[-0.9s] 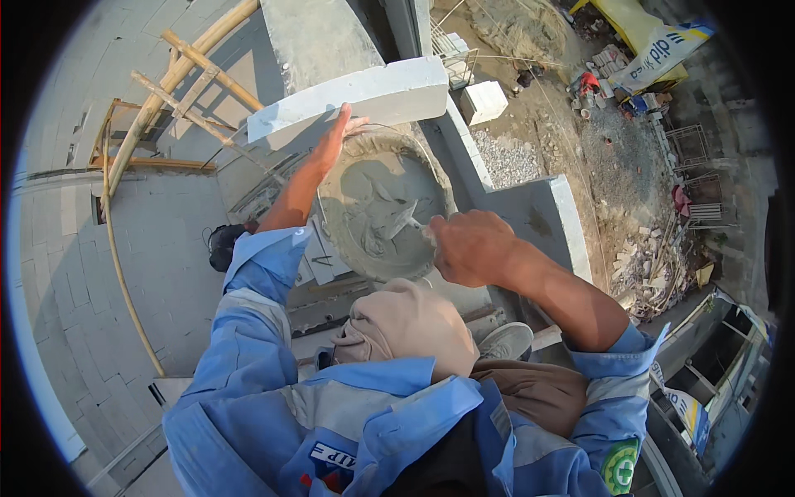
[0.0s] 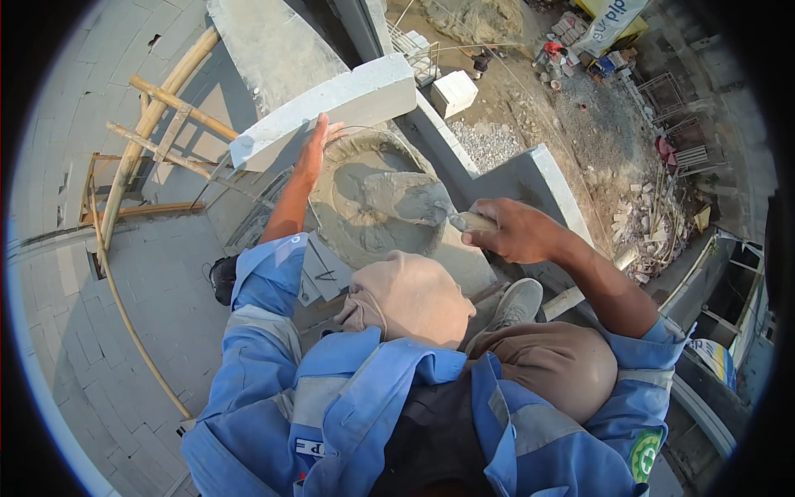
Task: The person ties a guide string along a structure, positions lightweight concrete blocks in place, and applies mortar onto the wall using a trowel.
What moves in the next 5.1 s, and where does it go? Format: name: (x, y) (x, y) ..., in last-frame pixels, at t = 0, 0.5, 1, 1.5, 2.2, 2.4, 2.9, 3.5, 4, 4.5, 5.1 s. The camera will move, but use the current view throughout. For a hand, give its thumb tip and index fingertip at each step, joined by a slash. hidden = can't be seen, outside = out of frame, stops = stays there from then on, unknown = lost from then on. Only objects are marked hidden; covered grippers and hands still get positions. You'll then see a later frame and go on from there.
metal trowel with wooden handle: (412, 201) (460, 203) (556, 199) (542, 178) (570, 233) (564, 221) (545, 183) (543, 183) (563, 221) (559, 209) (547, 180)
left hand: (320, 116)/(340, 125) (299, 119)/(317, 128) (281, 114)/(275, 100) (360, 140)/(343, 112) (358, 134)/(349, 118) (355, 137)/(350, 124) (354, 137)/(354, 134) (359, 146)/(361, 149) unknown
right hand: (468, 243)/(477, 224) (493, 268)/(491, 262) (550, 238)/(549, 241) (545, 211)/(554, 200) (565, 276)/(578, 262) (560, 260)/(572, 246) (542, 222)/(553, 208) (543, 225)/(553, 210) (556, 262)/(569, 249) (553, 250)/(565, 237) (530, 214)/(537, 213)

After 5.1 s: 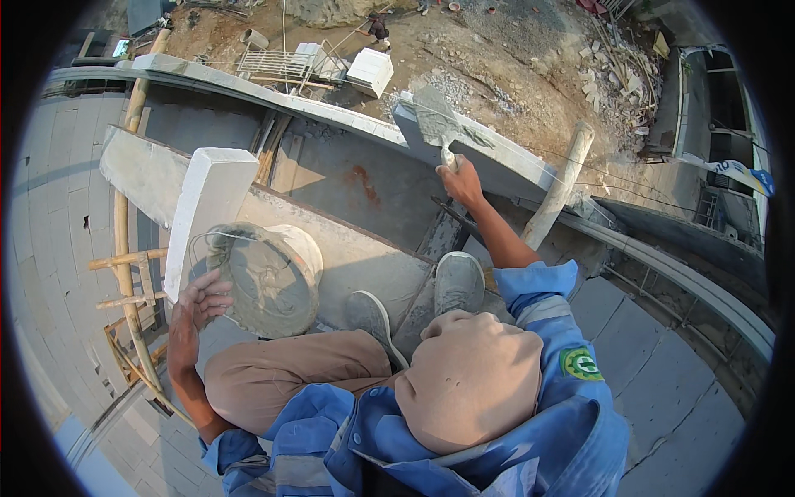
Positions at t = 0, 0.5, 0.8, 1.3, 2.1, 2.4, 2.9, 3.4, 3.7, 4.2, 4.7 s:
metal trowel with wooden handle: (437, 122) (407, 124) (433, 136) (474, 159) (420, 132) (400, 150) (423, 147) (259, 232) (284, 259) (290, 266) (404, 204)
right hand: (440, 169)/(450, 161) (407, 150)/(415, 166) (428, 163)/(435, 178) (468, 190)/(472, 204) (421, 162)/(426, 178) (412, 178)/(423, 189) (434, 175)/(443, 191) (335, 245)/(331, 221) (322, 266)/(320, 253) (356, 284)/(352, 260) (453, 254)/(450, 235)

